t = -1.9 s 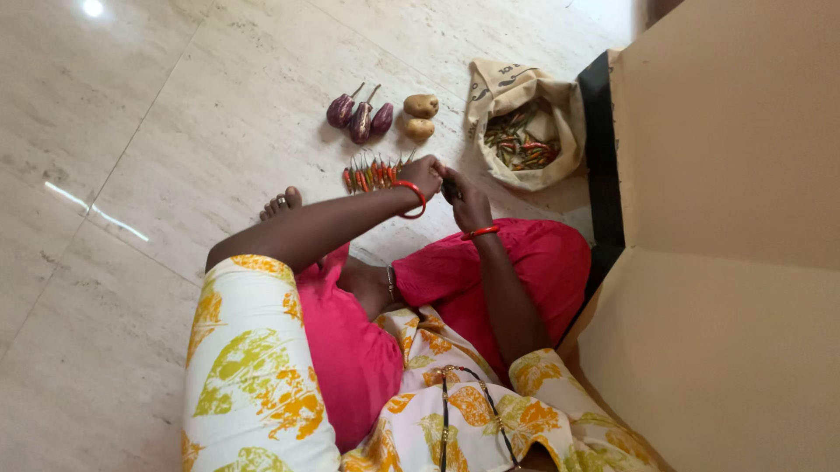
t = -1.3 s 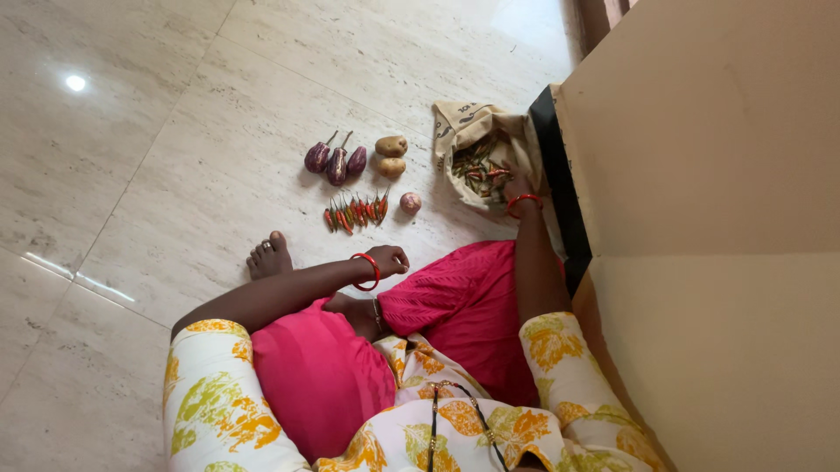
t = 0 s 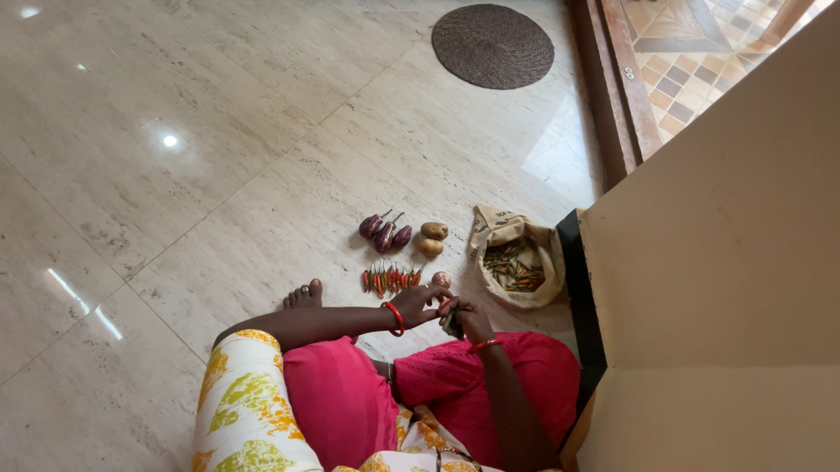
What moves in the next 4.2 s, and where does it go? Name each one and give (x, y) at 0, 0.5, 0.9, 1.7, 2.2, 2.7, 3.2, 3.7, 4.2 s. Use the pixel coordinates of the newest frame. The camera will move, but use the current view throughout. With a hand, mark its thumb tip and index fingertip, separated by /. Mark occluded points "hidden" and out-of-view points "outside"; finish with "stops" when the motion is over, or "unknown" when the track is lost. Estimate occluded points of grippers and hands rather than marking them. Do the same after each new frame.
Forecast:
bunch of green chilies: (450, 320) (448, 325) (437, 304) (438, 312) (437, 318) (430, 303) (436, 306) (441, 304) (460, 290)
red chili: (486, 287) (433, 318) (424, 298) (431, 297) (430, 305) (418, 289) (420, 289) (423, 291) (429, 303)
left hand: (440, 315)/(447, 293) (429, 319)/(428, 312) (427, 303)/(424, 304) (427, 295)/(426, 294) (427, 298)/(422, 294) (424, 300)/(420, 296) (423, 300)/(419, 296) (417, 283)/(414, 282) (420, 295)/(419, 293)
right hand: (456, 316)/(446, 312) (449, 320)/(438, 316) (450, 293)/(441, 283) (438, 295)/(429, 304) (439, 292)/(428, 303) (421, 309)/(427, 284) (427, 306)/(428, 290) (430, 305)/(431, 294) (459, 288)/(463, 272)

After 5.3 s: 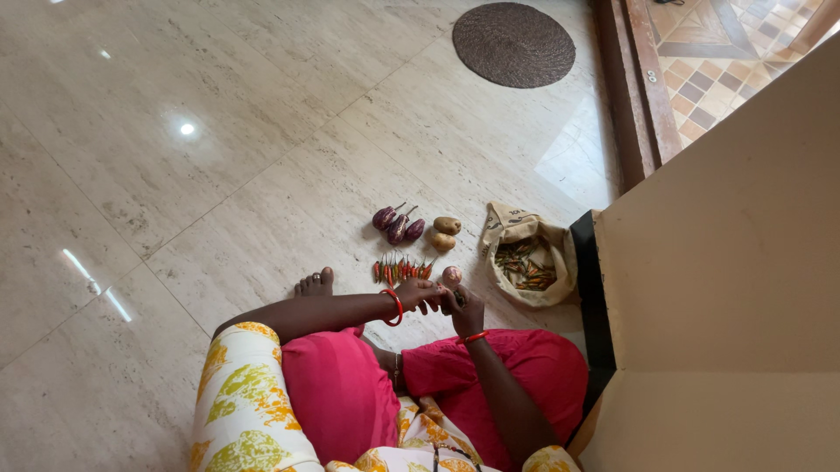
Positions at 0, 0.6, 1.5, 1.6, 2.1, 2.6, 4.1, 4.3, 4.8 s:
bunch of green chilies: (455, 298) (462, 294) (440, 293) (440, 294) (438, 299) (448, 298) (436, 302) (441, 300) (445, 302)
red chili: (440, 294) (429, 271) (424, 278) (423, 279) (426, 284) (430, 288) hidden (432, 288) (432, 279)
left hand: (442, 288)/(438, 300) (420, 258)/(419, 275) (432, 291)/(426, 281) (431, 292)/(426, 283) (427, 289)/(424, 291) (434, 284)/(423, 290) (433, 288)/(426, 286) (433, 296)/(434, 291) (424, 267)/(425, 266)
right hand: (446, 289)/(444, 293) (450, 287)/(453, 293) (430, 295)/(432, 275) (430, 298)/(430, 279) (429, 300)/(429, 284) (437, 295)/(438, 290) (431, 298)/(429, 293) (433, 294)/(434, 296) (432, 300)/(435, 305)

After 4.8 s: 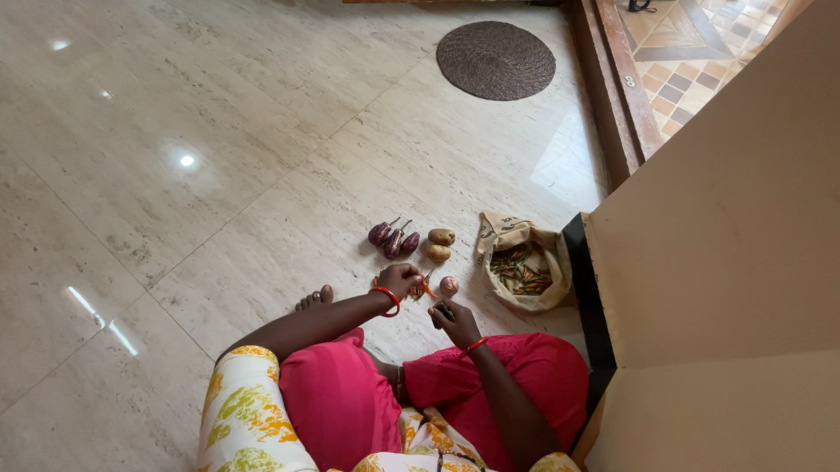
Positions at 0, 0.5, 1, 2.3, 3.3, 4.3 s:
bunch of green chilies: (444, 312) (453, 293) (431, 310) (438, 297) (434, 308) (452, 291)
left hand: (421, 279)/(422, 278) (423, 297)/(424, 293) (425, 302)/(424, 296) (421, 297)/(421, 293) (422, 304)/(421, 298) (422, 289)/(418, 292)
right hand: (431, 312)/(434, 316) (452, 292)/(452, 279) (424, 308)/(425, 291) (443, 294)/(442, 280) (426, 308)/(422, 299) (453, 286)/(448, 282)

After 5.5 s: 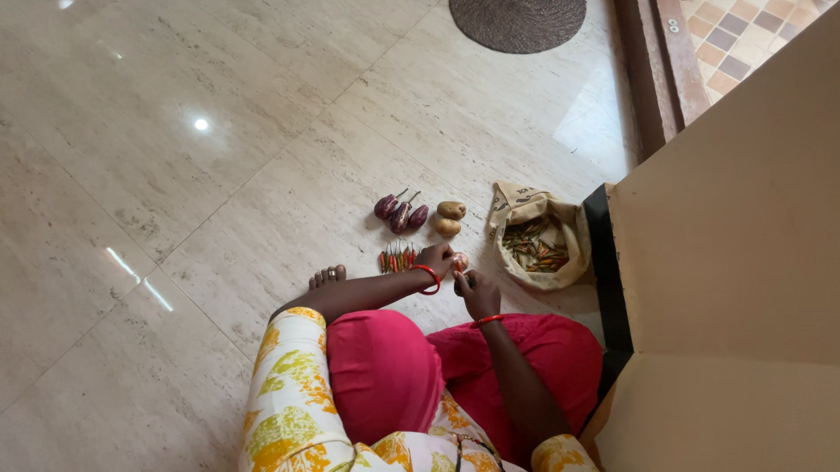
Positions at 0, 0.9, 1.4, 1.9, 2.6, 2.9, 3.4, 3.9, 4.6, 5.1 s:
bunch of green chilies: (461, 285) (495, 282) (461, 282) (458, 278) hidden hidden hidden (478, 301) (480, 289) (479, 265)
red chili: (458, 274) (492, 254) (463, 260) (458, 244) stops
orange-red chili: hidden hidden hidden hidden hidden hidden (571, 216) (454, 274) (461, 264) (462, 273)
left hand: (455, 258)/(450, 256) (446, 259)/(447, 250) (441, 254)/(442, 248) (437, 257)/(437, 252) (442, 261)/(443, 255) (441, 265)/(443, 260) (439, 263)/(442, 260) (461, 261)/(463, 260) (457, 258)/(456, 256) (458, 268)/(455, 265)
right hand: (454, 273)/(461, 284) (495, 259)/(496, 264) (466, 256)/(465, 254) (459, 254)/(464, 243) (565, 254)/(563, 240) (556, 240)/(564, 240) (571, 222)/(573, 214) (461, 278)/(463, 273) (479, 261)/(474, 263) (480, 263)/(480, 249)

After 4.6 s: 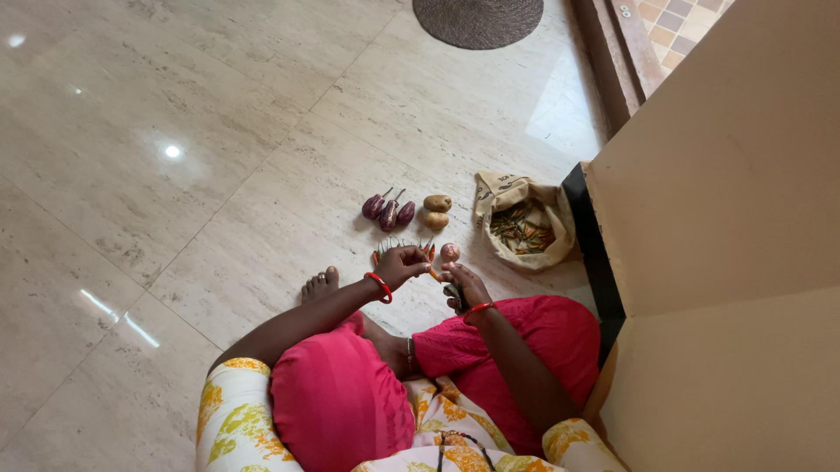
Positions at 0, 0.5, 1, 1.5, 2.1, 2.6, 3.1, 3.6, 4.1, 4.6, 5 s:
bunch of green chilies: (455, 295) (453, 271) (449, 262) (442, 277) (451, 279) (452, 275) (452, 271) (453, 267) (446, 273) (460, 267) (459, 261)
orange-red chili: (433, 273) (436, 281) (436, 273) (430, 267) (442, 268) (439, 270) (437, 272) (435, 274) (430, 263) (441, 263) (432, 245)
left hand: (429, 267)/(427, 265) (432, 277)/(428, 273) (430, 269)/(426, 266) (429, 271)/(425, 267) (435, 265)/(437, 263) (437, 271)/(441, 272) (430, 265)/(435, 260) (430, 268)/(429, 263) (431, 269)/(431, 269) (429, 257)/(428, 258) (417, 243)/(416, 247)
right hand: (451, 268)/(446, 270) (454, 268)/(453, 255) (452, 265)/(452, 246) (435, 281)/(432, 261) (444, 269)/(443, 280) (444, 272)/(440, 260) (442, 274)/(435, 259) (450, 267)/(448, 252) (436, 277)/(434, 261) (449, 265)/(445, 262) (457, 262)/(454, 250)

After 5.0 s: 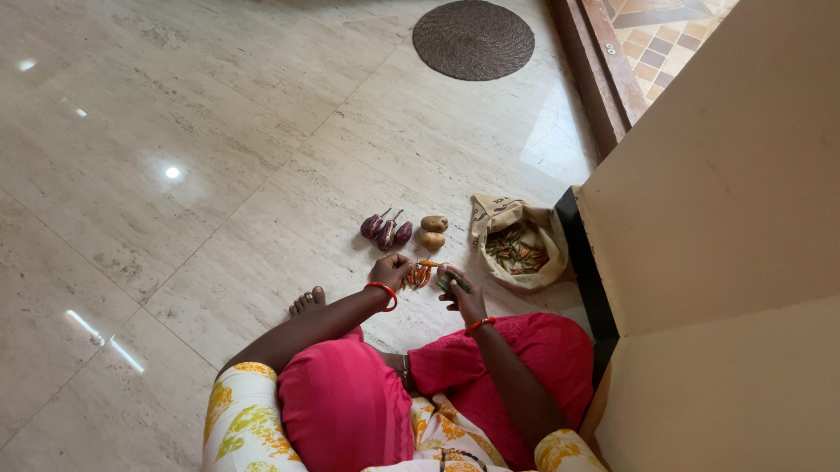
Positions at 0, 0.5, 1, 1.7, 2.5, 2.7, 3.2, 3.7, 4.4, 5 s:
bunch of green chilies: (454, 279) (461, 289) (449, 293) (458, 291) (437, 317) (425, 322) (388, 321) (381, 321) (372, 321) hidden
orange-red chili: (428, 264) (452, 277) (443, 278) hidden hidden hidden hidden hidden hidden hidden
left hand: (413, 261)/(413, 265) (447, 294)/(445, 291) (441, 276)/(444, 273) (422, 285)/(423, 280) (426, 308)/(424, 306) (407, 318)/(404, 313) (386, 313)/(385, 311) (332, 296)/(338, 305) (366, 319)/(361, 316) (407, 381)/(399, 370)
right hand: (453, 280)/(450, 268) (454, 281)/(449, 274) (442, 283)/(437, 296) (451, 281)/(444, 286) (427, 310)/(421, 299) (414, 323)/(412, 308) (378, 318)/(388, 309) (318, 302)/(345, 307) (362, 326)/(365, 327) (406, 350)/(417, 365)

